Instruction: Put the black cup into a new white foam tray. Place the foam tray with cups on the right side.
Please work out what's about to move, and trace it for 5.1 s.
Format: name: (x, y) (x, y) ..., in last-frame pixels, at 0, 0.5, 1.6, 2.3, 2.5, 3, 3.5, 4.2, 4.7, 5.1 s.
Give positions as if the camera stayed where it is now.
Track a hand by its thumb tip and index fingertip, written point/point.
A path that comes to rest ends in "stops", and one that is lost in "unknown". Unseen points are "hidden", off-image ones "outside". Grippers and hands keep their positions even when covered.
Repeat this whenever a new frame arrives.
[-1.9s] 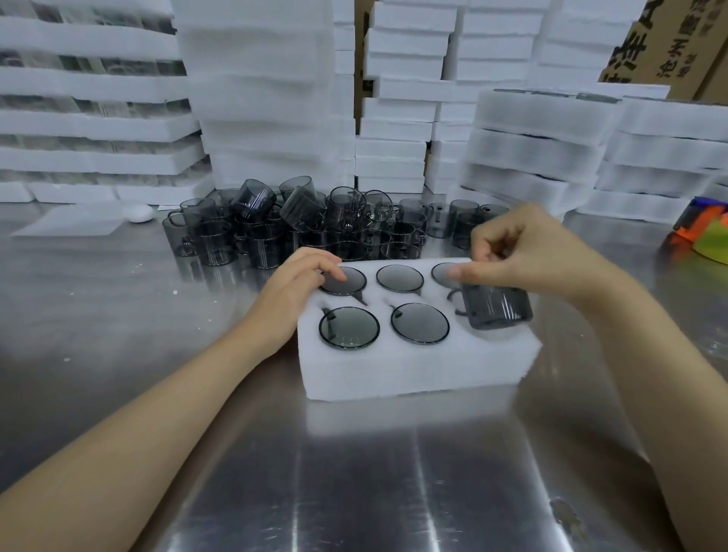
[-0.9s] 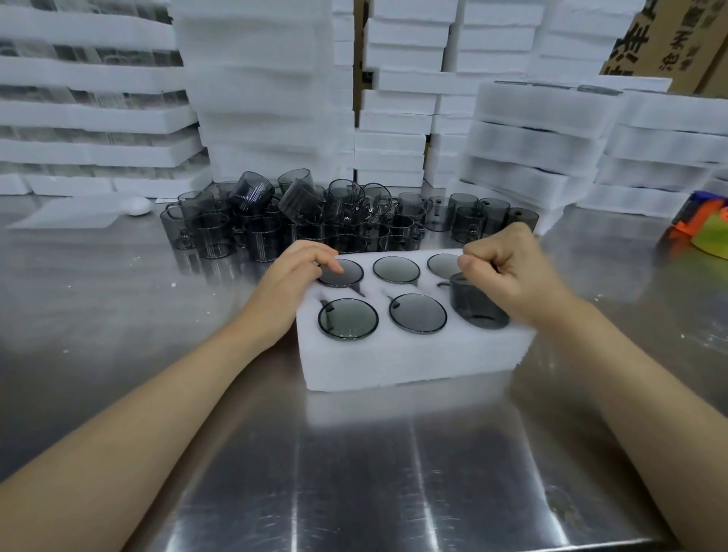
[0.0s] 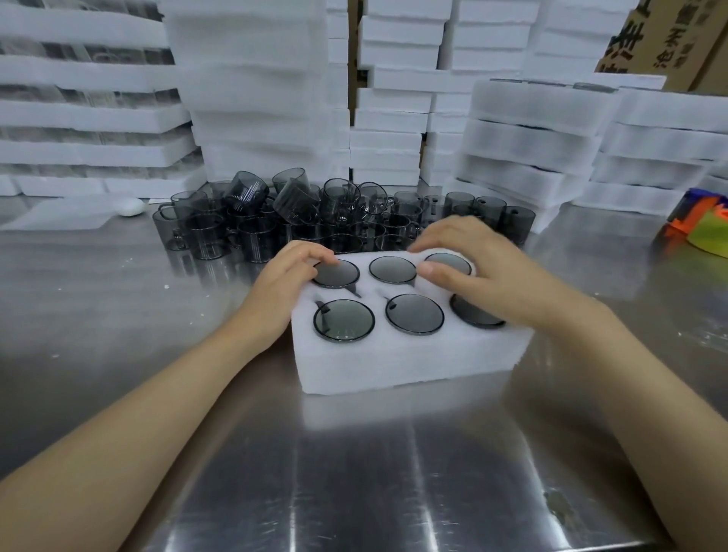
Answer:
white foam tray filled with cups: (409, 323) (405, 312) (392, 122) (402, 165) (398, 142) (399, 160) (397, 183) stops
white six-slot foam tray: hidden hidden hidden hidden hidden hidden hidden outside (357, 367) (346, 366)
black glass cup: (478, 311) hidden (430, 111) hidden hidden hidden (429, 183) stops
left hand: (313, 268)/(338, 263) (285, 254)/(310, 248) (300, 265)/(320, 266) (300, 266)/(320, 267) (301, 266)/(320, 269) (301, 268)/(321, 271) (308, 268)/(324, 258) (306, 269)/(322, 266) (279, 246)/(289, 242) (195, 232)/(205, 232)
right hand: (417, 263)/(402, 248) (481, 331)/(477, 321) (416, 143)/(398, 145) (411, 169)/(405, 153) (403, 151)/(403, 137) (415, 181)/(408, 183) (401, 163)/(391, 165) (269, 6)/outside (444, 477)/(437, 455) (479, 207)/(456, 197)

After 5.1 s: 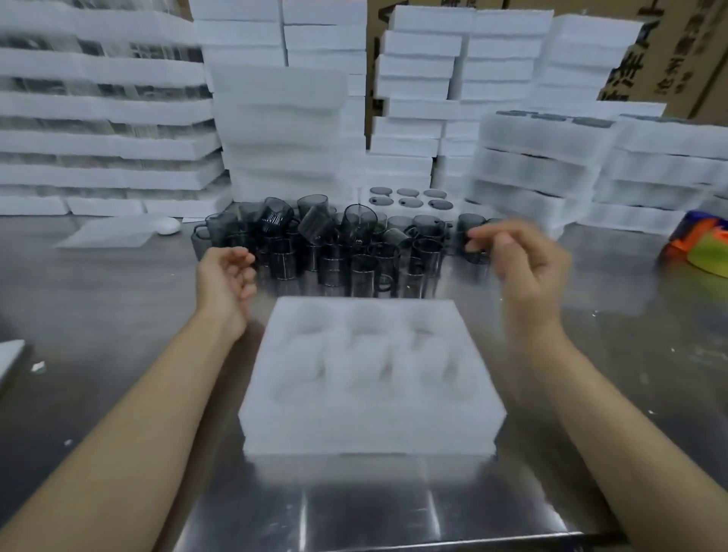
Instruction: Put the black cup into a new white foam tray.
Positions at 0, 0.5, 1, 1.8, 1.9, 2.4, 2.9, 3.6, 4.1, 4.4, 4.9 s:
white six-slot foam tray: (371, 373) (381, 380) (400, 344) (405, 335) stops
black glass cup: (415, 281) (433, 282) (484, 246) (400, 264) (399, 265) (327, 271) (338, 280) (341, 280) (340, 282) (341, 286) (339, 289)
black glass cup: (427, 256) (427, 256) (427, 256) (427, 256) (427, 256) (427, 256) (427, 256) (427, 256) (427, 256) (427, 256) (453, 227)
left hand: (235, 254)/(245, 254) (326, 326)/(325, 319) (331, 290)/(326, 302) (347, 265)/(342, 256) (385, 288)/(376, 249) (312, 266)/(333, 254) (334, 267)/(352, 246) (354, 285)/(346, 278) (339, 303)/(336, 245) (344, 277)/(345, 253) (346, 290)/(348, 268)
right hand: (485, 240)/(466, 231) (419, 293)/(421, 281) (502, 235)/(477, 255) (396, 292)/(399, 232) (392, 295)/(399, 233) (403, 278)/(385, 241) (399, 284)/(379, 273) (403, 283)/(384, 284) (471, 269)/(457, 261) (436, 252)/(438, 237) (457, 237)/(461, 233)

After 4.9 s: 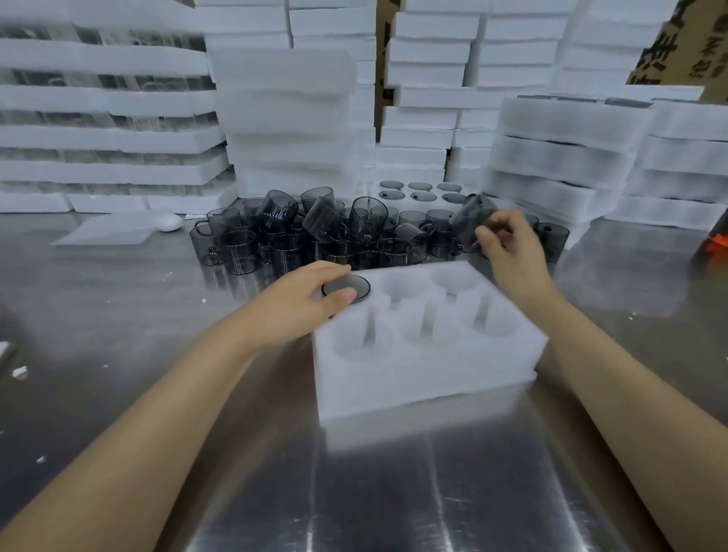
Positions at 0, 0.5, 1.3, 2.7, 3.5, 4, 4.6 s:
black glass cup: (472, 220) (404, 248) (409, 243) (408, 274) (403, 288) (405, 279) (405, 279)
right hand: (476, 231)/(480, 227) (394, 282)/(394, 214) (401, 251)/(426, 223) (398, 281)/(368, 267) (383, 286)/(367, 262) (522, 263)/(527, 232) (494, 264)/(497, 238)

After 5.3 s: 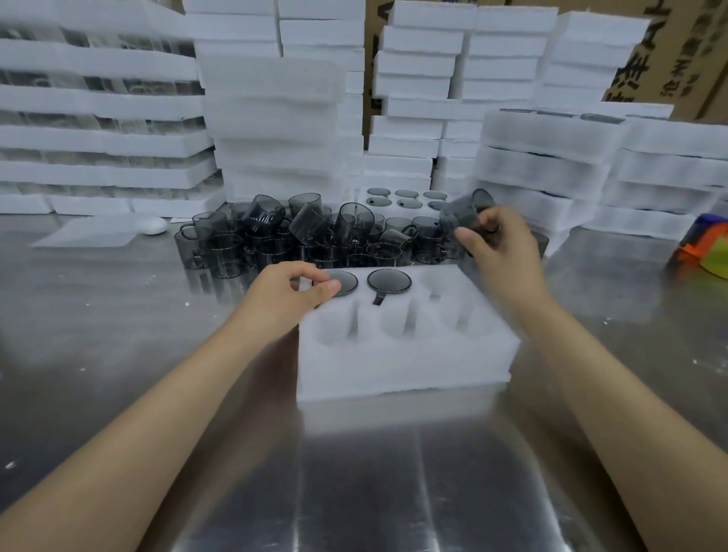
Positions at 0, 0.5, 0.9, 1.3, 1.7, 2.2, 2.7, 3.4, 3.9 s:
black glass cup: (466, 216) (403, 256) (396, 260) (388, 268) (378, 278) (352, 293) (369, 269) (411, 228) (447, 253)
left hand: (339, 280)/(334, 280) (340, 282)/(337, 285) (335, 265)/(340, 246) (396, 297)/(379, 238) (384, 283)/(384, 253) (353, 283)/(371, 272) (351, 265)/(378, 256) (293, 247)/(303, 254) (283, 275)/(312, 264)
right hand: (459, 230)/(476, 226) (391, 278)/(399, 218) (389, 285)/(390, 221) (387, 294)/(381, 227) (380, 296)/(368, 233) (371, 297)/(352, 248) (371, 288)/(371, 233) (394, 257)/(419, 197) (424, 250)/(457, 229)

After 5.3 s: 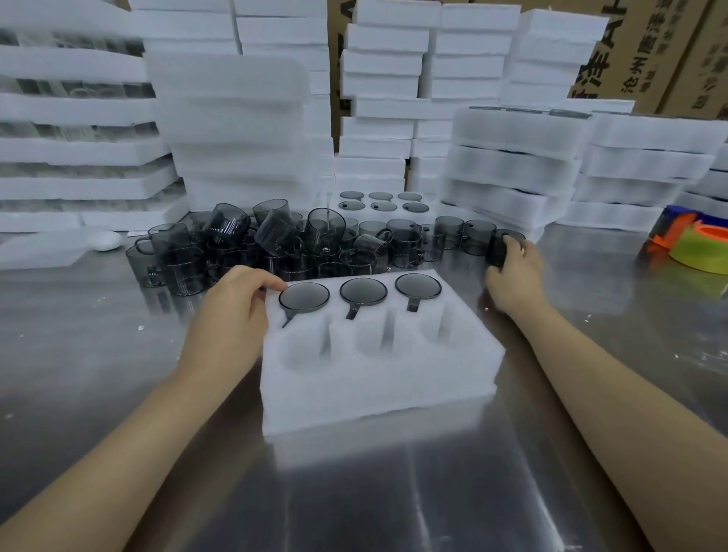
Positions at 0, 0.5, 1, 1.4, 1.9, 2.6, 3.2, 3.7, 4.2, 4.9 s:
black glass cup: (506, 248) (509, 254) (441, 189) (348, 277) (340, 268) (299, 336) (305, 344) (314, 339) (325, 338) (325, 338)
left hand: (264, 289)/(287, 287) (257, 290)/(285, 285) (274, 270)/(288, 250) (344, 305)/(330, 238) (326, 279)/(315, 225) (318, 321)/(323, 282) (339, 327)/(364, 283) (343, 346)/(350, 293) (354, 332)/(346, 284) (355, 324)/(353, 282)
right hand: (495, 268)/(509, 238) (501, 255)/(521, 252) (416, 218)/(469, 148) (350, 301)/(346, 240) (344, 302)/(347, 226) (337, 335)/(315, 286) (346, 334)/(343, 326) (346, 336)/(335, 336) (498, 257)/(488, 251) (475, 262)/(476, 227)

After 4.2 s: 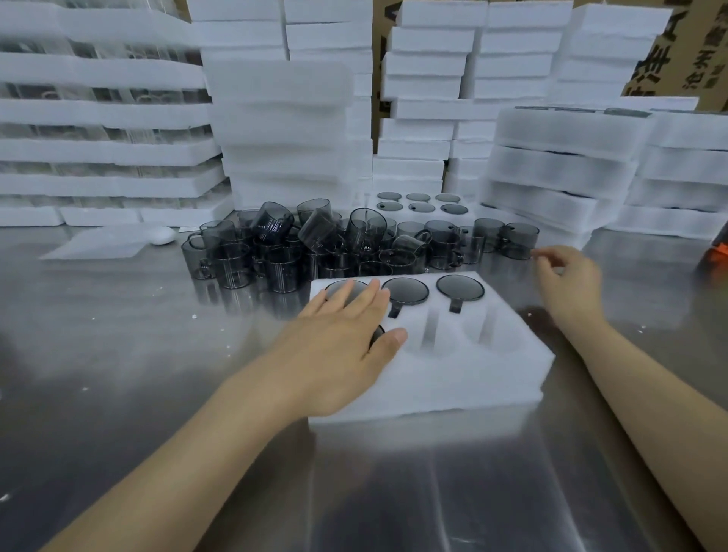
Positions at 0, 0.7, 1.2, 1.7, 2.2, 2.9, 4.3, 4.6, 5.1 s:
black glass cup: (519, 240) (520, 239) (526, 238) (440, 233) (398, 275) (430, 328) stops
left hand: (398, 329)/(389, 282) (399, 321)/(396, 280) (386, 311)/(397, 282) (385, 313)/(380, 251) (388, 312)/(389, 277) (384, 311)/(401, 297) (386, 314)/(408, 273) (387, 320)/(409, 305) (447, 349)/(417, 326)
right hand: (543, 261)/(532, 255) (517, 265)/(519, 230) (516, 250)/(526, 245) (396, 267)/(437, 188) (394, 302)/(389, 226) (396, 304)/(431, 311) (433, 289)/(404, 255) (419, 287)/(420, 291) (421, 305)/(405, 302)

